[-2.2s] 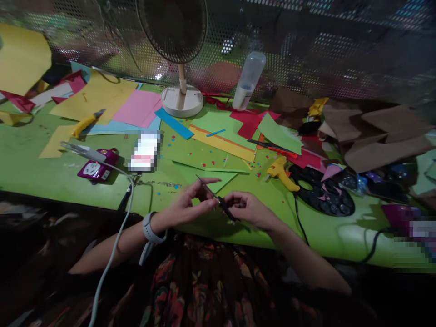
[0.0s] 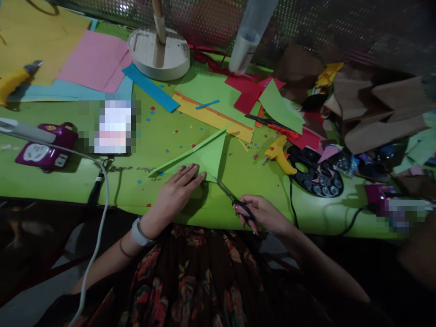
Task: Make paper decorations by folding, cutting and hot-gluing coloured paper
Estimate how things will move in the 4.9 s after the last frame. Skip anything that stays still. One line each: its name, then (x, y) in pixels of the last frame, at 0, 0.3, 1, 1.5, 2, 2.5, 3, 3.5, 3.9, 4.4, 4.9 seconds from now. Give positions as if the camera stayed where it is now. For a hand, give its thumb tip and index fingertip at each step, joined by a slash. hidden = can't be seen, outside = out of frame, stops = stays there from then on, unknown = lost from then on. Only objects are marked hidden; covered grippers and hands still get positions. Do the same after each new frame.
black-handled scissors: (234, 201) (235, 202) (236, 201) (235, 201) (235, 201) (234, 201) (234, 200) (231, 197) (229, 196) (230, 194) (228, 192)
right hand: (231, 207)/(240, 214) (230, 208)/(239, 215) (231, 206)/(239, 214) (230, 207)/(237, 214) (229, 206)/(238, 213) (229, 206)/(238, 213) (228, 206)/(237, 213) (225, 203)/(235, 210) (223, 201)/(231, 209) (224, 199)/(231, 207) (223, 196)/(231, 205)

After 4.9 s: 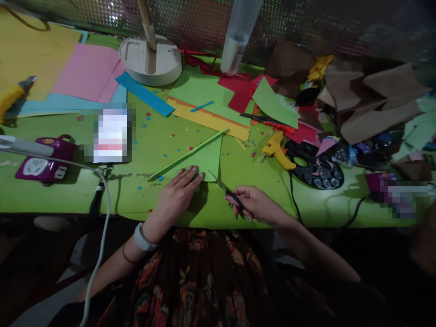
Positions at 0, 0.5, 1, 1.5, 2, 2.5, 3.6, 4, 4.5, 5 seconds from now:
black-handled scissors: (228, 192) (227, 191) (225, 187) (222, 184) (220, 182) (218, 180) (229, 166) stops
folded green paper triangle: (205, 158) (205, 158) (204, 159) (203, 159) (202, 158) (202, 156) (216, 138) stops
left hand: (189, 186)/(204, 175) (190, 187)/(204, 176) (189, 187)/(204, 175) (186, 189)/(203, 176) (186, 189)/(204, 176) (189, 189)/(203, 176) (189, 130)/(187, 127) (193, 130)/(188, 128) (195, 131)/(190, 129) (199, 133)/(195, 131)
right hand: (223, 196)/(233, 205) (222, 195)/(231, 203) (221, 192)/(230, 199) (217, 191)/(227, 197) (218, 189)/(226, 194) (214, 186)/(225, 192) (225, 177)/(232, 178) stops

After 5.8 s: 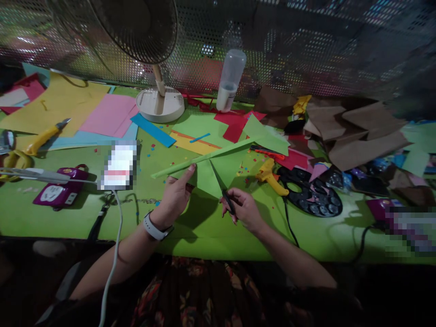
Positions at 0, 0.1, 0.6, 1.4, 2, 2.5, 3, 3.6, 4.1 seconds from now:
black-handled scissors: (223, 192) (224, 192) (224, 192) (224, 192) (223, 192) (226, 196) (233, 161) (236, 157) (236, 157)
folded green paper triangle: (213, 169) (213, 169) (213, 168) (213, 170) (213, 171) (188, 145) (188, 196) (194, 203) (202, 195)
left hand: (196, 165)/(193, 164) (197, 166)/(193, 163) (197, 166)/(194, 166) (196, 166)/(194, 165) (196, 166)/(194, 165) (165, 150)/(163, 148) (177, 175)/(168, 176) (195, 182)/(186, 183) (198, 171)/(197, 156)
right hand: (218, 202)/(223, 203) (218, 202)/(223, 203) (219, 201)/(223, 202) (218, 202)/(223, 203) (218, 201)/(224, 203) (224, 205)/(227, 206) (231, 165)/(235, 169) (227, 184)/(222, 167) (219, 201)/(208, 200)

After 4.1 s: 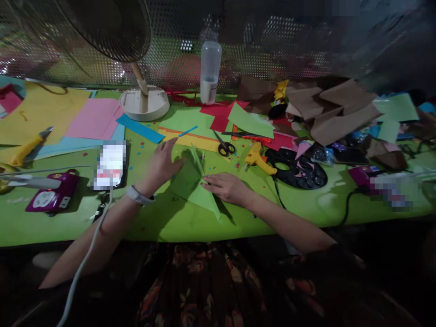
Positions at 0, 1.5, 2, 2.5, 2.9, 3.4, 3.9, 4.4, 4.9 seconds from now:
folded green paper triangle: (195, 183) (189, 156) (204, 183) stops
left hand: (188, 161)/(185, 147) (200, 165)/(202, 161) (198, 187)/(206, 174) (191, 173)/(197, 172) (191, 169)/(193, 169) (192, 172)/(196, 170) (193, 174)/(197, 171) (191, 179)/(199, 174) (190, 186)/(199, 180)
right hand: (212, 187)/(201, 188) (209, 170)/(207, 162) (214, 169)/(211, 169) (215, 208)/(206, 186) (222, 192)/(206, 180) (208, 177)/(211, 182) (210, 175)/(209, 177) (208, 173)/(208, 171) (209, 173)/(208, 170)

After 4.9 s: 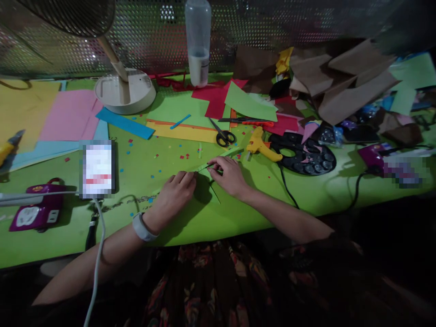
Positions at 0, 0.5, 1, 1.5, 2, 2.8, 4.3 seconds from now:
left hand: (189, 185)/(198, 177) (190, 185)/(200, 177) (191, 188)/(202, 178) (192, 187)/(203, 179) (192, 187)/(205, 177) (198, 198)/(209, 185) (204, 194)/(206, 180)
right hand: (209, 169)/(207, 166) (208, 168)/(206, 166) (207, 168)/(205, 166) (208, 168)/(206, 165) (214, 204)/(207, 178) stops

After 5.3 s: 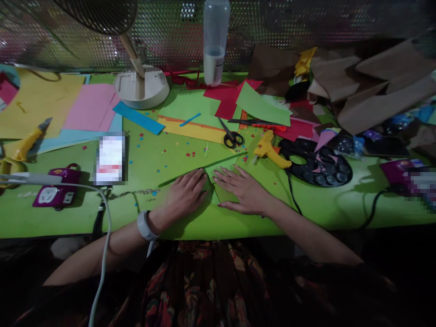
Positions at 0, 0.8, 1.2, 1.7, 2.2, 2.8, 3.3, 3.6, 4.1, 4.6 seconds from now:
left hand: (206, 192)/(208, 177) (208, 197)/(213, 183) (208, 195)/(210, 181) (204, 189)/(205, 174) (207, 195)/(213, 181) (210, 202)/(216, 183) (213, 204)/(216, 183) stops
right hand: (219, 205)/(211, 179) (219, 204)/(211, 181) (220, 203)/(211, 181) (220, 203)/(211, 181) (220, 203)/(211, 181) (219, 202)/(212, 175) (222, 200)/(217, 174) (230, 172)/(233, 171) (217, 182)/(232, 181) (220, 179)/(235, 179)

